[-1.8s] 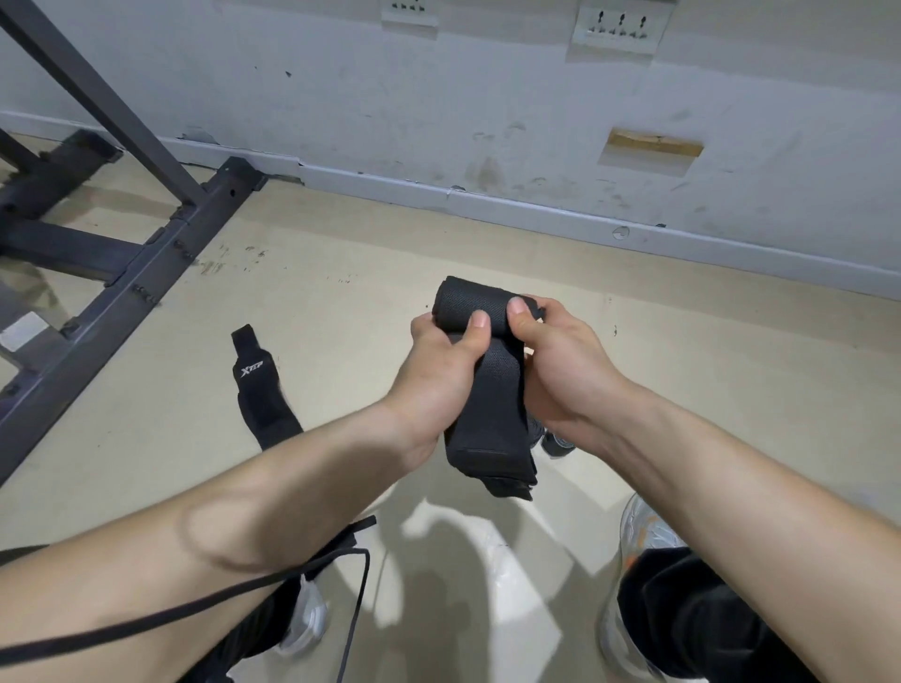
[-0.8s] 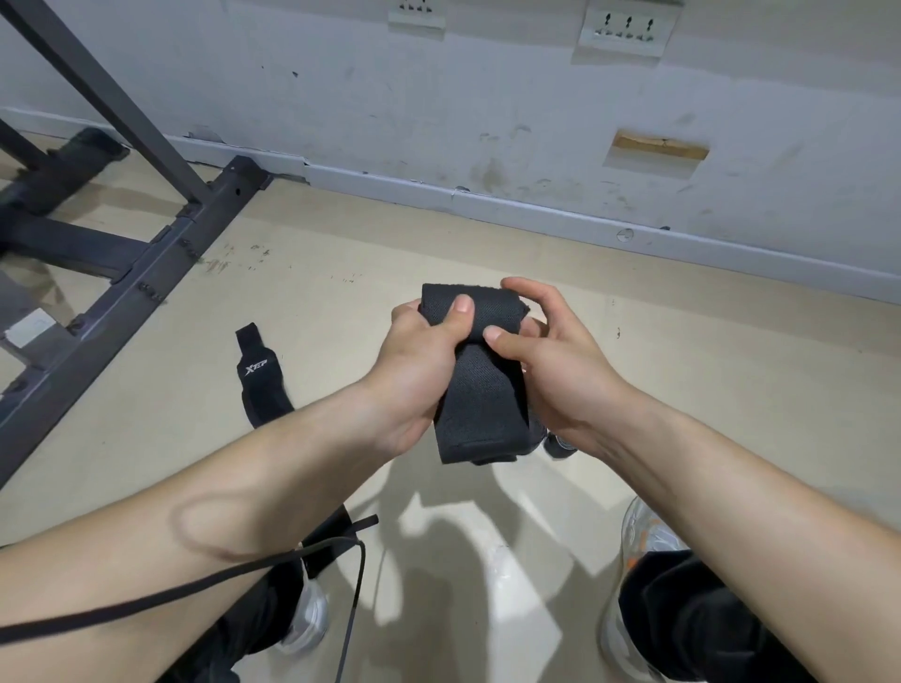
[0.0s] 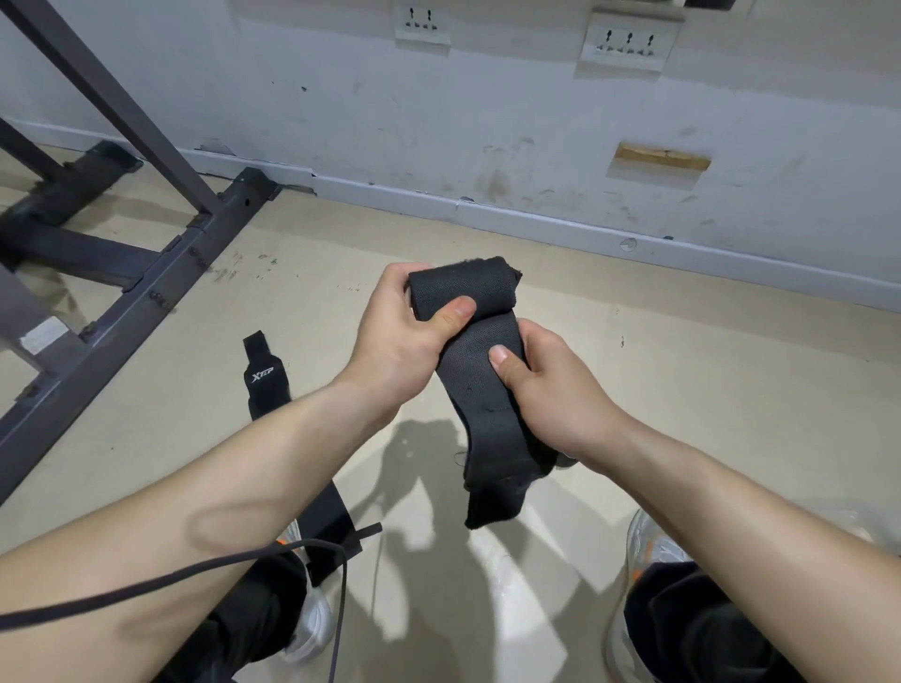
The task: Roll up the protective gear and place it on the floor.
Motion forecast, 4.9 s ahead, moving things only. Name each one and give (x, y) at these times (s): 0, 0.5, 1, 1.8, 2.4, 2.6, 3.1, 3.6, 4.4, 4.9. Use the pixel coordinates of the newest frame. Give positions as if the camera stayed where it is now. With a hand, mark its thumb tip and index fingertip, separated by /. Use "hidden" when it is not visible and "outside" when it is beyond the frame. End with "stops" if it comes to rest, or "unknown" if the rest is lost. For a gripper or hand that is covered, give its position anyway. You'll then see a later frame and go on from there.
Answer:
black wrist wrap with yellow lettering: (476, 338) (484, 346) (502, 368) (474, 337) (482, 337) (481, 329) (453, 304) (501, 358) (476, 342) (474, 322)
left hand: (467, 302)/(442, 276) (488, 321)/(465, 280) (513, 361)/(486, 297) (463, 275)/(480, 299) (488, 307)/(460, 281) (483, 300)/(459, 274) (448, 268)/(418, 236) (510, 332)/(479, 277) (480, 283)/(494, 304) (460, 264)/(457, 271)
right hand: (493, 343)/(477, 341) (492, 345)/(479, 338) (509, 288)/(488, 315) (476, 358)/(486, 352) (496, 341)/(482, 341) (485, 339)/(482, 332) (481, 366)/(486, 341) (508, 286)/(475, 307) (477, 341)/(493, 314) (496, 350)/(488, 356)

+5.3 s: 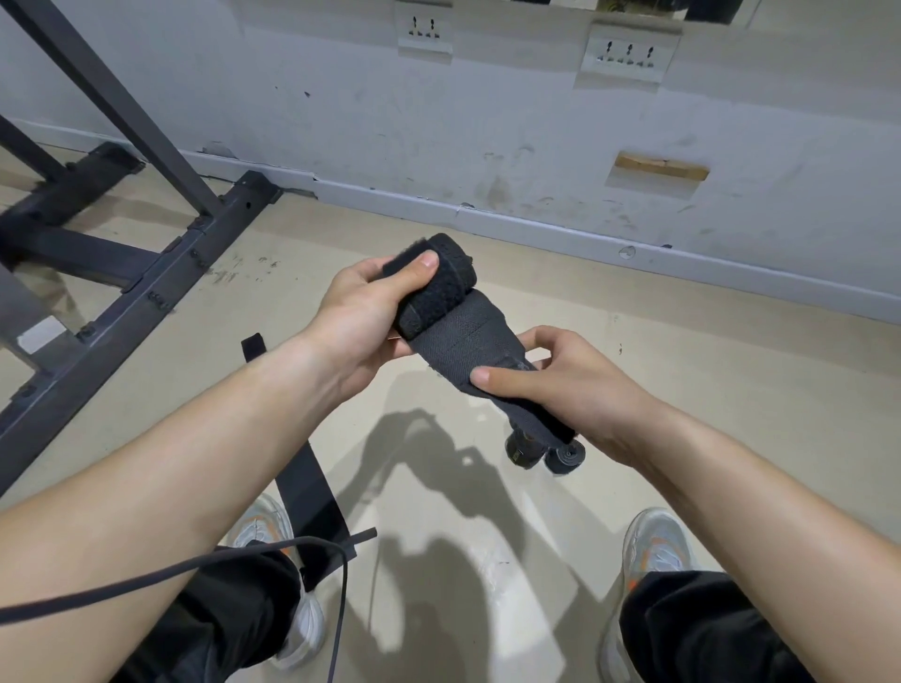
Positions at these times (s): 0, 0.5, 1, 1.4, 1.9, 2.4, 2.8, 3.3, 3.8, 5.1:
black wrist wrap with yellow lettering: (453, 317) (464, 316) (478, 323) (470, 323) (454, 305) (461, 304) (459, 317) (499, 363) (509, 376) (471, 350)
left hand: (435, 260)/(430, 266) (471, 297)/(443, 258) (458, 273)/(464, 279) (461, 296)/(474, 311) (453, 284)/(448, 277) (484, 316)/(448, 277) (487, 327)/(463, 285) (495, 310)/(529, 339) (522, 360)/(514, 322) (469, 307)/(476, 327)
right hand: (466, 374)/(495, 361) (488, 365)/(483, 366) (494, 349)/(476, 348) (489, 349)/(476, 349) (494, 355)/(501, 367) (492, 337)/(502, 336) (514, 362)/(491, 335) (504, 330)/(511, 331) (506, 341)/(528, 338) (501, 366)/(494, 365)

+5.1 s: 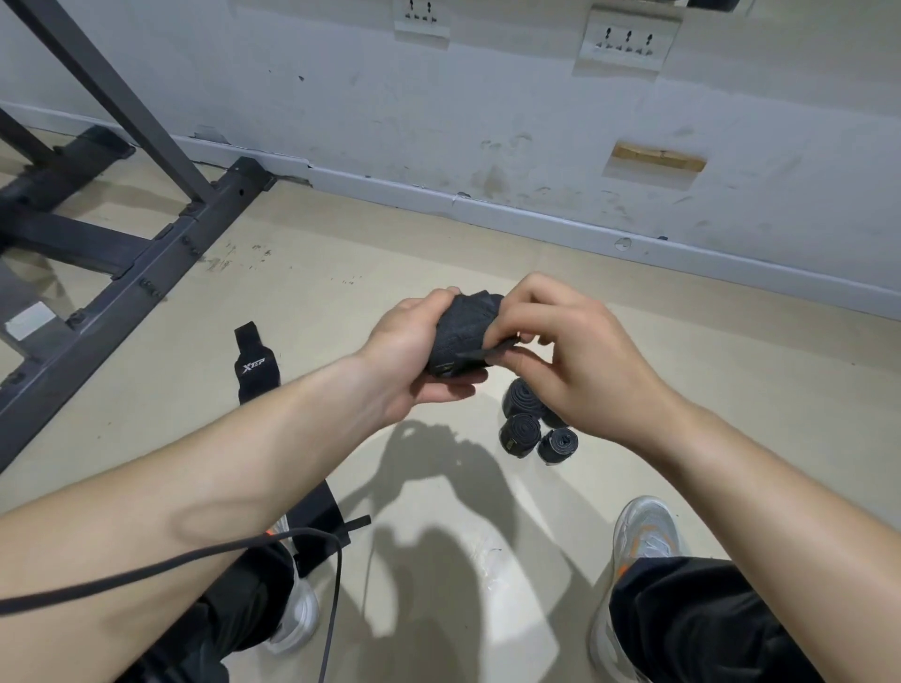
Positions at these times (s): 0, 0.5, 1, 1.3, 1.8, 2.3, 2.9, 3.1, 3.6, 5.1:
black wrist wrap with yellow lettering: (465, 335) (492, 345) (505, 346) (500, 351) (473, 359) (484, 389) (487, 367) (486, 365) (482, 385) (480, 393)
black wrist wrap with white XTEP logo: (260, 386) (260, 386) (260, 386) (260, 386) (260, 386) (260, 386) (260, 386) (260, 386) (260, 386) (235, 411)
left hand: (463, 293)/(470, 313) (494, 301)/(475, 317) (500, 281)/(494, 315) (491, 293)/(496, 321) (458, 328)/(475, 348) (483, 343)/(468, 371) (468, 343)/(467, 364) (472, 353)/(477, 367) (476, 376)/(478, 393) (325, 506)/(312, 514)
right hand: (494, 351)/(487, 350) (495, 331)/(493, 284) (505, 305)/(497, 324) (501, 299)/(491, 328) (490, 322)/(478, 347) (500, 354)/(483, 376) (501, 351)/(493, 364) (491, 346)/(495, 362) (491, 380)/(496, 382) (347, 503)/(351, 508)

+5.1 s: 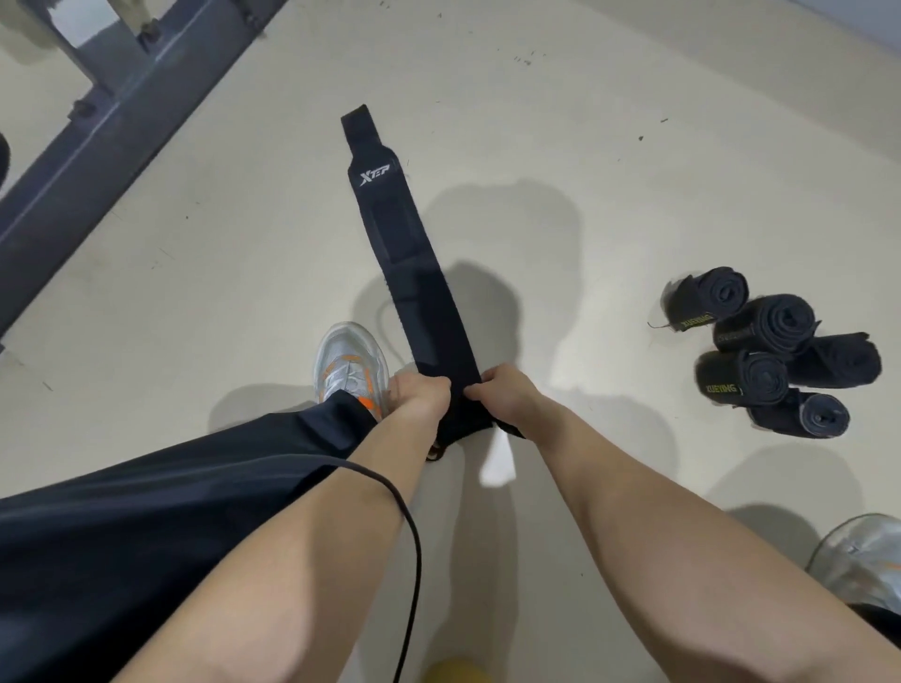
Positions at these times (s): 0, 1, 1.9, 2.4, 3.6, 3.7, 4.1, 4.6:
black wrist wrap with white XTEP logo: (418, 289) (733, 234) hidden outside hidden hidden outside outside
left hand: (442, 387)/(422, 388) outside unknown
right hand: (474, 396)/(478, 405) outside unknown

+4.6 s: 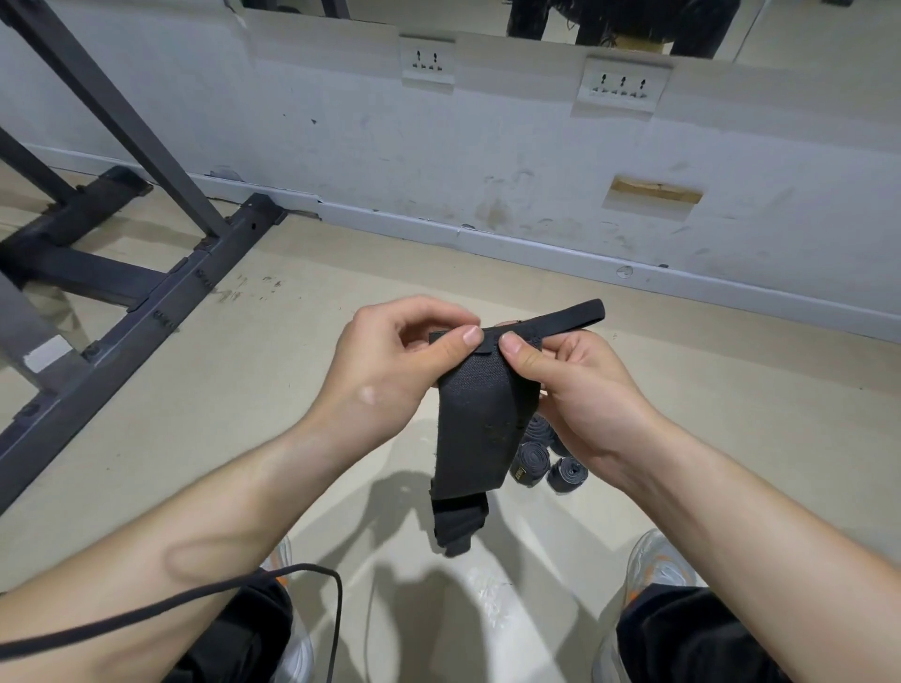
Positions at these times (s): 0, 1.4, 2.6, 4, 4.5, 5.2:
left hand: (480, 334)/(475, 322) (481, 353)/(483, 336) (488, 365)/(480, 343) (484, 365)/(482, 353) (480, 348)/(472, 325) (483, 337)/(478, 340)
right hand: (503, 343)/(480, 349) (492, 362)/(508, 342) (494, 336)/(486, 345) (506, 350)/(496, 338) (500, 336)/(482, 342) (499, 340)/(489, 332)

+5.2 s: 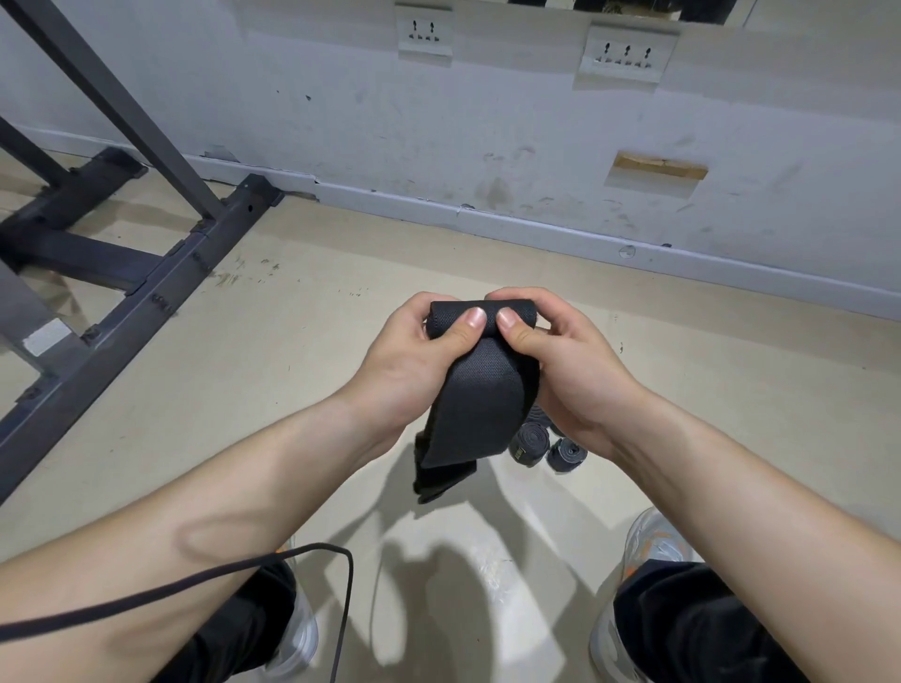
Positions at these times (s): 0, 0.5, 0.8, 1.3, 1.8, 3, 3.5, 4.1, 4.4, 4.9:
black wrist wrap with white XTEP logo: (479, 383) (467, 358) (439, 349) (448, 368) (480, 345) (494, 374) (486, 373) stops
left hand: (479, 312)/(474, 316) (432, 281)/(423, 265) (380, 251)/(370, 243) (408, 266)/(400, 240) (478, 318)/(462, 275) (480, 315)/(487, 299) (481, 312)/(484, 297) (482, 301)/(485, 311) (493, 327)/(482, 300) (488, 296)/(492, 313)
right hand: (495, 315)/(485, 308) (461, 372)/(453, 380) (444, 393)/(446, 389) (461, 419)/(451, 395) (503, 283)/(478, 299) (507, 297)/(503, 296) (497, 297)/(480, 307) (490, 312)/(495, 298) (508, 285)/(471, 310) (499, 305)/(487, 308)

